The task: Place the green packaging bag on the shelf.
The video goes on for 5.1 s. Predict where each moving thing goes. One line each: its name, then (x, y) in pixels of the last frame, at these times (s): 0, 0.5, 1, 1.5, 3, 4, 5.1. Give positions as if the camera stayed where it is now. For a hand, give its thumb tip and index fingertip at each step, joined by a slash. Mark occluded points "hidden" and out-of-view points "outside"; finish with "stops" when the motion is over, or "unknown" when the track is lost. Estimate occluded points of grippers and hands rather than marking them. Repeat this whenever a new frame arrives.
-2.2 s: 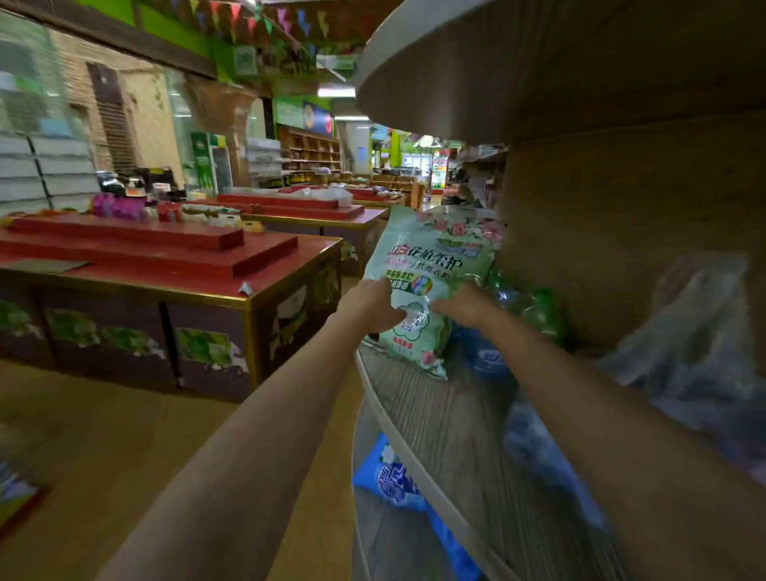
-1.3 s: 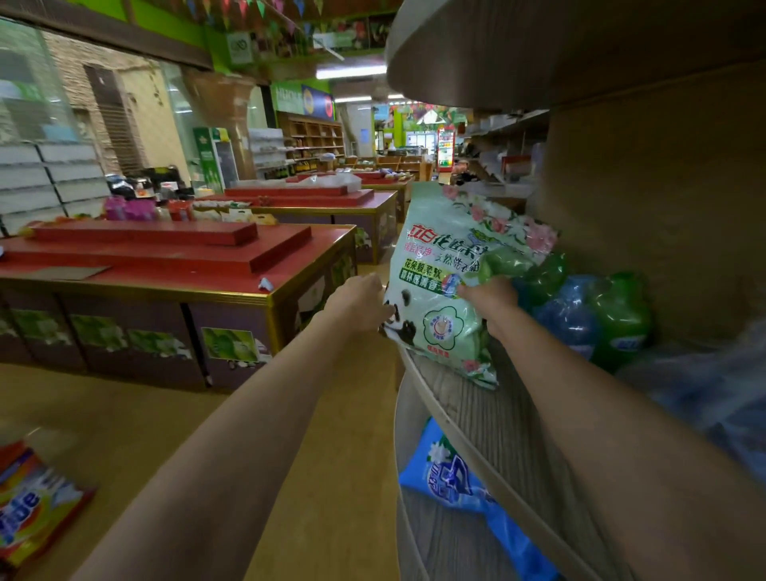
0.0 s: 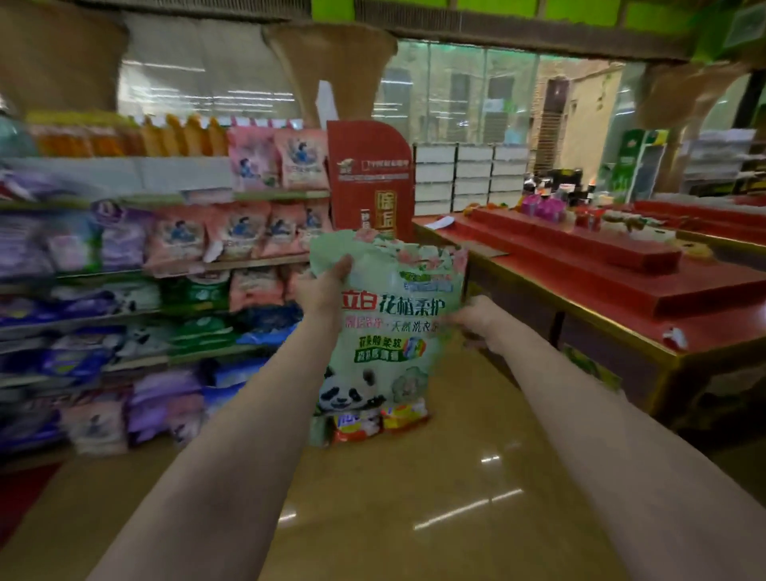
green panda detergent bag: (385, 321) (318, 277) (259, 249) (197, 213) (162, 162) (167, 155) (202, 165)
left hand: (356, 261)/(347, 264) (282, 216)/(269, 219) (216, 188)/(207, 193) (139, 163)/(142, 180) (148, 178)/(136, 176) (165, 176)/(158, 167) (199, 186)/(191, 177)
right hand: (429, 320)/(443, 314) (354, 293)/(357, 294) (283, 273)/(279, 274) (228, 216)/(233, 212) (193, 172)/(189, 178) (184, 163)/(196, 166) (219, 177)/(234, 179)

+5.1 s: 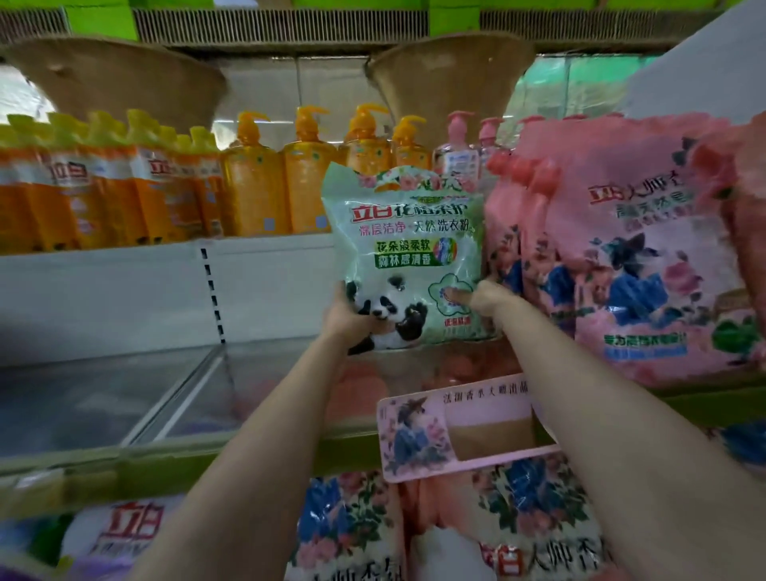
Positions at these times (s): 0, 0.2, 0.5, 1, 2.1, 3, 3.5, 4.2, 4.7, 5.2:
left hand: (393, 329)/(360, 294) (394, 329)/(352, 312) (347, 346)/(334, 345) (244, 383)/(227, 356) outside outside outside outside outside outside
right hand: (450, 289)/(480, 288) (442, 289)/(499, 283) (461, 329)/(505, 298) (324, 391)/(350, 321) outside outside outside outside outside outside

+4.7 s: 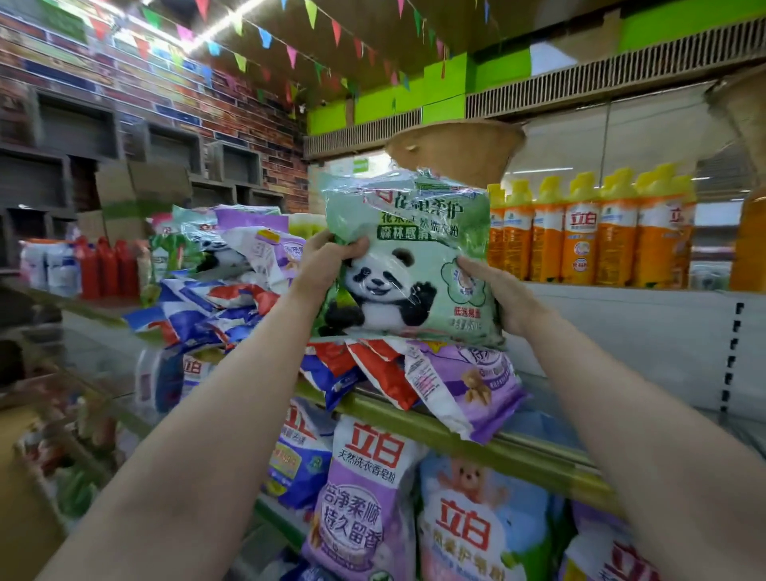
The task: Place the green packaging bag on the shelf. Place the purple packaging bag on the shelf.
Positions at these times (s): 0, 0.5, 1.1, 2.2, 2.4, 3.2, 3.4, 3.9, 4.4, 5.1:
green panda detergent bag: (409, 258) (428, 307) (654, 276) outside outside outside outside outside stops
left hand: (368, 246)/(362, 229) (373, 298)/(366, 308) (609, 339)/(561, 313) outside outside outside outside outside (587, 402)/(525, 373) (446, 332)/(395, 337)
right hand: (449, 260)/(446, 276) (477, 308)/(484, 306) outside outside outside outside outside outside (713, 422)/(699, 368) (460, 342)/(487, 337)

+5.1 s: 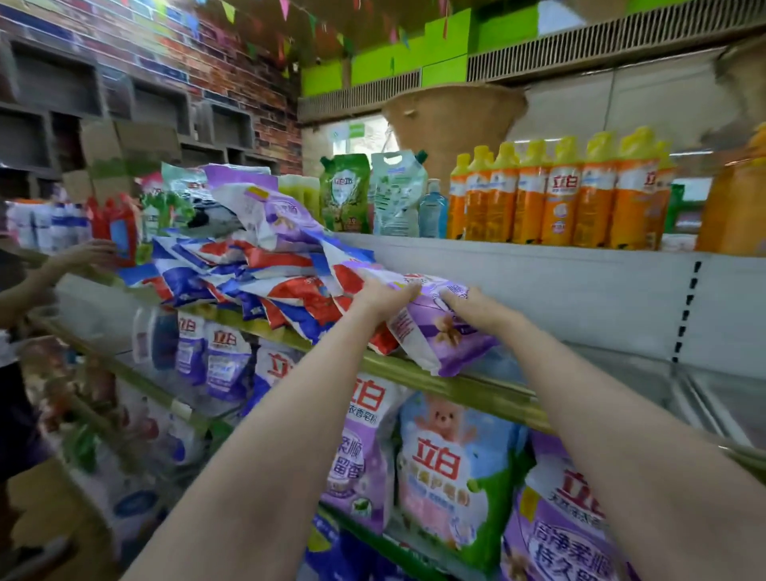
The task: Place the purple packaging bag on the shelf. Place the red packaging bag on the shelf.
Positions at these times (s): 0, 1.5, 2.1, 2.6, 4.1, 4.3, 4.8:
purple detergent bag: (437, 321) (685, 272) (761, 288) stops
red, white and blue detergent bag: (349, 271) (349, 271) (349, 271) (349, 271) (373, 279) (380, 273) (471, 251)
left hand: (423, 284)/(376, 290) (670, 325)/(661, 311) (733, 356)/(688, 312) (704, 341)/(653, 315) (366, 266)/(336, 255) (363, 263)/(346, 249) (431, 247)/(422, 234)
right hand: (436, 294)/(464, 292) (749, 289)/(748, 287) outside outside (391, 293)/(380, 291) (396, 290)/(390, 289) (515, 255)/(511, 259)

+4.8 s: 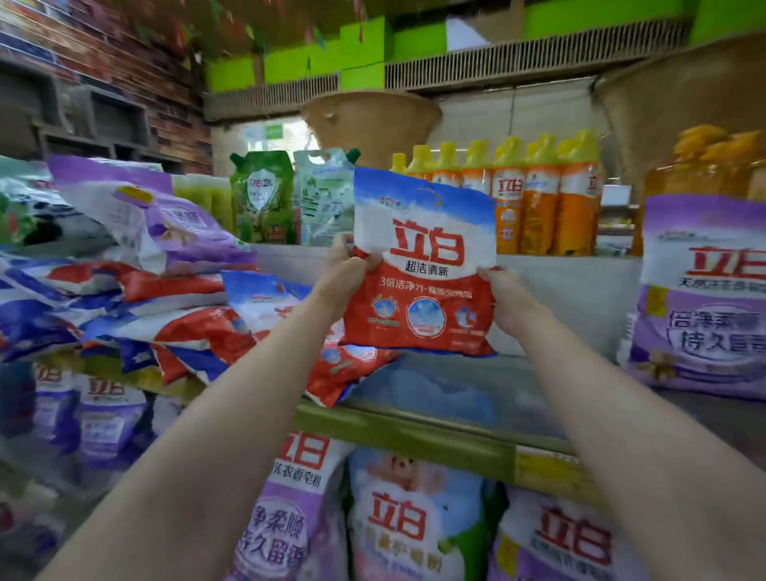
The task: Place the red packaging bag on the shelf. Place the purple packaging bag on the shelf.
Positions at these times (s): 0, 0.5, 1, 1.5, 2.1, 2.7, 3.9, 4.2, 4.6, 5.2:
red, white and blue detergent bag: (424, 264) (507, 287) (517, 291) stops
purple detergent bag: (156, 219) (156, 219) (156, 219) (156, 219) (156, 219) (139, 215) (438, 226) (608, 257) (723, 298) (737, 306)
left hand: (377, 261)/(366, 245) (450, 278)/(437, 280) (475, 282)/(443, 281) (413, 296)/(401, 285) (225, 293)/(193, 277) (187, 229)/(171, 247) (403, 256)/(394, 271) (589, 344)/(578, 323) (688, 379)/(683, 353) (707, 390)/(618, 345)
right hand: (471, 266)/(464, 270) (567, 287)/(568, 291) (567, 305)/(570, 300) (485, 316)/(497, 288) (313, 324)/(326, 300) (232, 273)/(248, 258) (461, 269)/(468, 260) (651, 279)/(650, 285) (756, 324)/outside outside

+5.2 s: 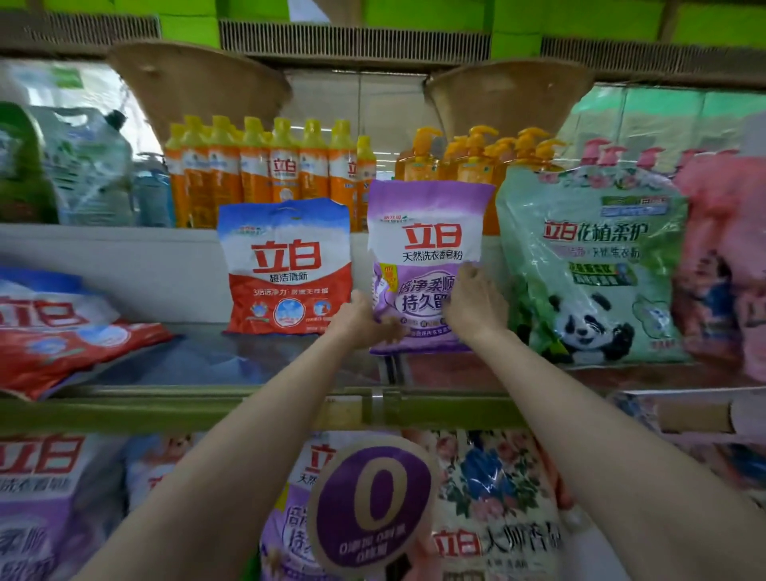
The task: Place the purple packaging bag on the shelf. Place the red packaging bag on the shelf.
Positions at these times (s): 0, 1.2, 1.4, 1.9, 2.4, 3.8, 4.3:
red, white and blue detergent bag: (60, 335) (38, 326) (63, 316) (119, 250) (279, 269) (306, 277) (306, 277)
left hand: (405, 329)/(361, 303) outside outside outside (174, 239)/(158, 238) outside outside
right hand: (448, 291)/(460, 270) (7, 328)/(39, 300) (19, 326)/(50, 304) (135, 242)/(169, 255) (311, 254)/(299, 262) outside/(3, 257) outside

